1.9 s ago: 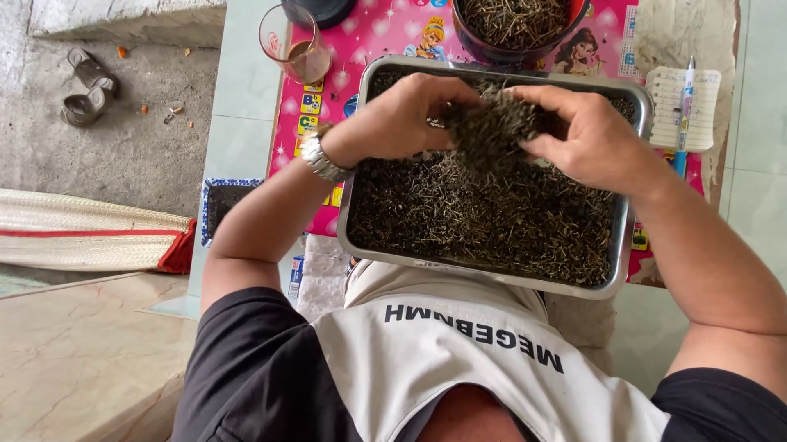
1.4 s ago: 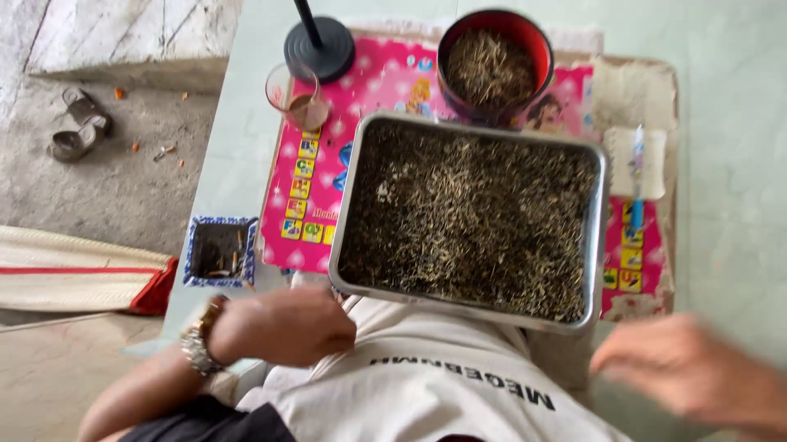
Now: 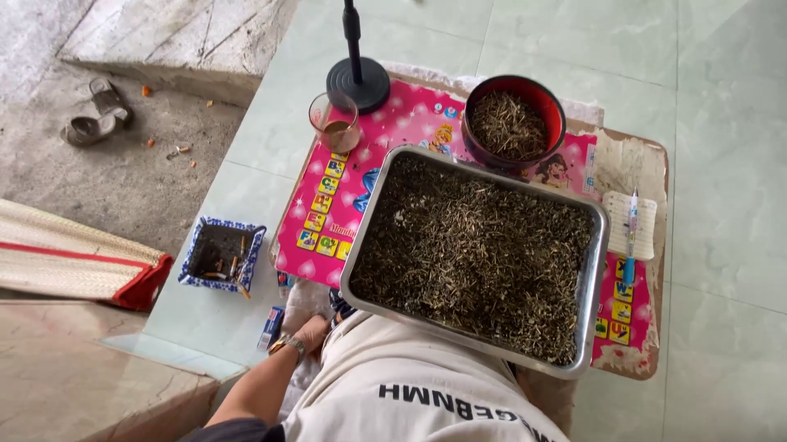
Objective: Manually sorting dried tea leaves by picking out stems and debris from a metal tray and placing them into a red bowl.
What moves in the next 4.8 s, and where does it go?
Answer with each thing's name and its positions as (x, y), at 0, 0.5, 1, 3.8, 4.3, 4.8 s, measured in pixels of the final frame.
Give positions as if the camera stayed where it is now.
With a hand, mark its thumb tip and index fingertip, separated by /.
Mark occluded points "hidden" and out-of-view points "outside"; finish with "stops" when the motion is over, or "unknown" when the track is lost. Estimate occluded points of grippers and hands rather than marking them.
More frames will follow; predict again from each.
left hand: (335, 336)/(333, 330) (341, 312)/(337, 318) (338, 315)/(336, 317) (414, 179)/(420, 188) (443, 174)/(440, 176) unknown

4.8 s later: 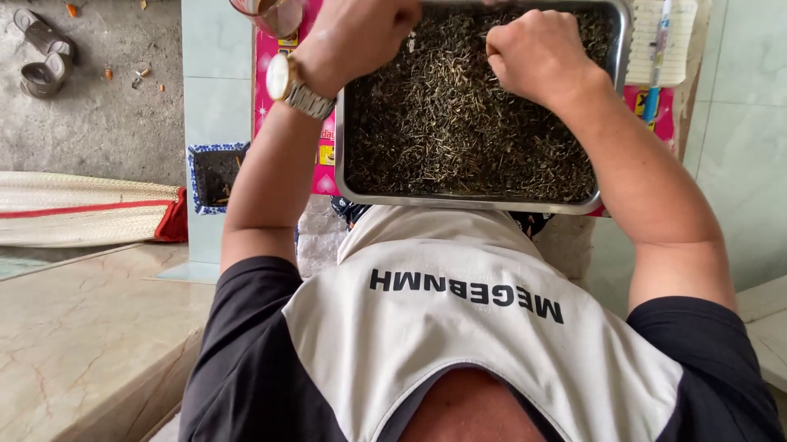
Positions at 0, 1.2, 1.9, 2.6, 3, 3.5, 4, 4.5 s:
dried tea leaves: (462, 108) (468, 109) (472, 108) (478, 57) (472, 109) stops
right hand: (496, 59)/(502, 69) (482, 93)/(482, 90) outside (500, 102)/(494, 48) (507, 72)/(503, 52) (491, 78)/(493, 73) outside (481, 40)/(474, 24)

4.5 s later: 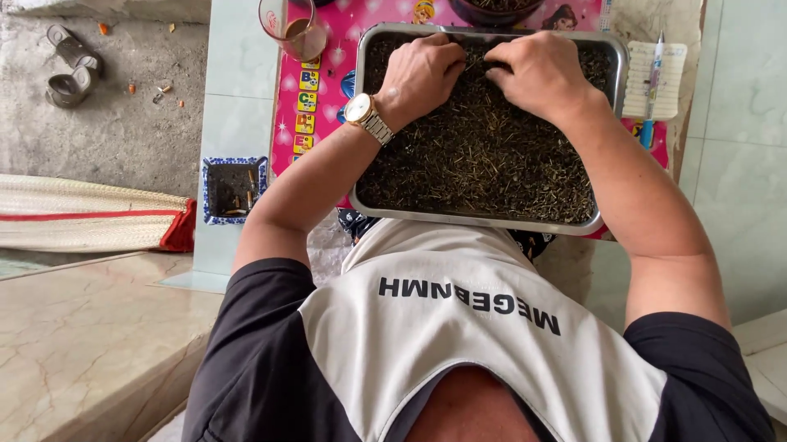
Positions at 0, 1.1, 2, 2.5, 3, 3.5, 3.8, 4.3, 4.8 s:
dried tea leaves: (477, 129) (477, 129) (477, 129) (477, 129) (477, 129) (477, 129) (476, 103) (477, 101) (468, 123)
left hand: (463, 64)/(460, 61) (466, 81)/(462, 75) (475, 21)/(469, 22) (454, 91)/(457, 78) (453, 94)/(451, 91) (442, 88)/(426, 82) (456, 113)/(439, 88) (463, 110)/(477, 77) (427, 137)/(424, 123)
right hand: (486, 71)/(480, 56) (497, 62)/(499, 68) (484, 101)/(493, 101) (499, 107)/(505, 98) (501, 95)/(497, 91) outside (503, 117)/(510, 91) (501, 100)/(488, 85) (491, 107)/(501, 112)

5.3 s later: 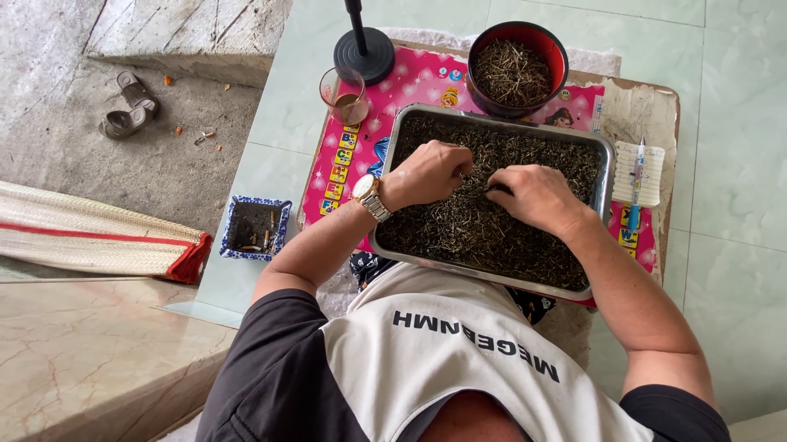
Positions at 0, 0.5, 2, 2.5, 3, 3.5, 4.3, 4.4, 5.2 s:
left hand: (461, 179)/(464, 175) (468, 174)/(475, 167) (469, 186)/(469, 181) (463, 193)/(479, 172) (480, 186)/(482, 177) (465, 180)/(463, 184) (460, 112)/(458, 120) (443, 129)/(443, 133) (441, 160)/(441, 164)
right hand: (489, 194)/(490, 183) (491, 195)/(491, 186) (492, 178)/(495, 177) (491, 188)/(490, 180) (498, 178)/(501, 181) (506, 181)/(497, 183) (524, 112)/(523, 100) (525, 101)/(526, 75) (515, 180)/(514, 173)

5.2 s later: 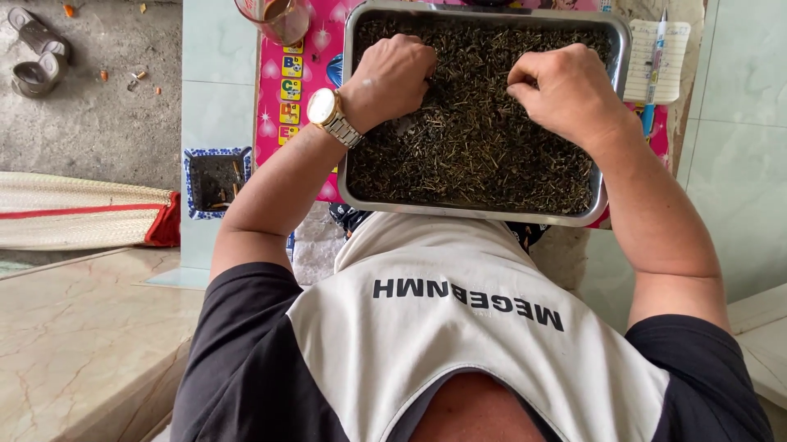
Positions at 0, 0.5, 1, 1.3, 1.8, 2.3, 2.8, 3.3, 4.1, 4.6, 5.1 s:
dried tea leaves: (475, 115) (475, 115) (475, 115) (475, 115) (475, 115) (475, 115) (475, 115) (475, 115) (473, 105) (476, 85) (463, 120)
left hand: (415, 73)/(415, 78) (436, 40)/(433, 49) (427, 77)/(425, 74) (424, 69)/(433, 70) (446, 15)/(450, 26) (449, 78)/(446, 78) (442, 71)/(436, 76) (431, 89)/(418, 85) (435, 94)/(422, 66) (459, 84)/(462, 72) (418, 141)/(422, 123)
right hand: (507, 89)/(507, 79) (496, 98)/(500, 96) (510, 99)/(506, 96) (515, 92)/(504, 93) (496, 50)/(498, 33) (490, 89)/(494, 85) (493, 90)/(490, 89) (495, 94)/(501, 97) (514, 107)/(525, 81) (499, 90)/(490, 85) (494, 123)/(483, 114)

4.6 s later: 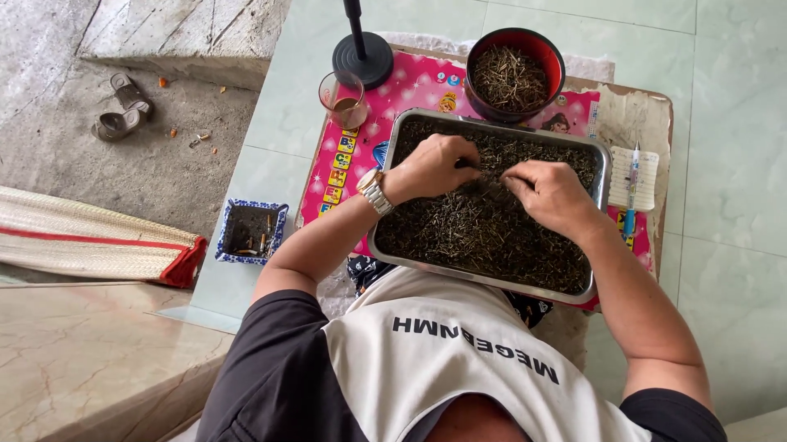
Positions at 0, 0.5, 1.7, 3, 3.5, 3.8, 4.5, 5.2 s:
dried tea leaves: (488, 179) (475, 205) (485, 203) (485, 203) (486, 195) (481, 209) (468, 249) (478, 205)
left hand: (475, 177)/(478, 169) (437, 218)/(441, 204) (443, 168)/(443, 169) (426, 209)/(435, 185) (456, 181)/(464, 177) (426, 246)/(417, 257) (459, 262)/(454, 241) (449, 182)/(442, 180)
right hand: (506, 185)/(500, 181) (501, 211)/(492, 203) (505, 179)/(507, 181) (529, 191)/(530, 166) (514, 188)/(509, 169) (516, 271)/(513, 255) (474, 268)/(480, 244) (495, 198)/(506, 201)

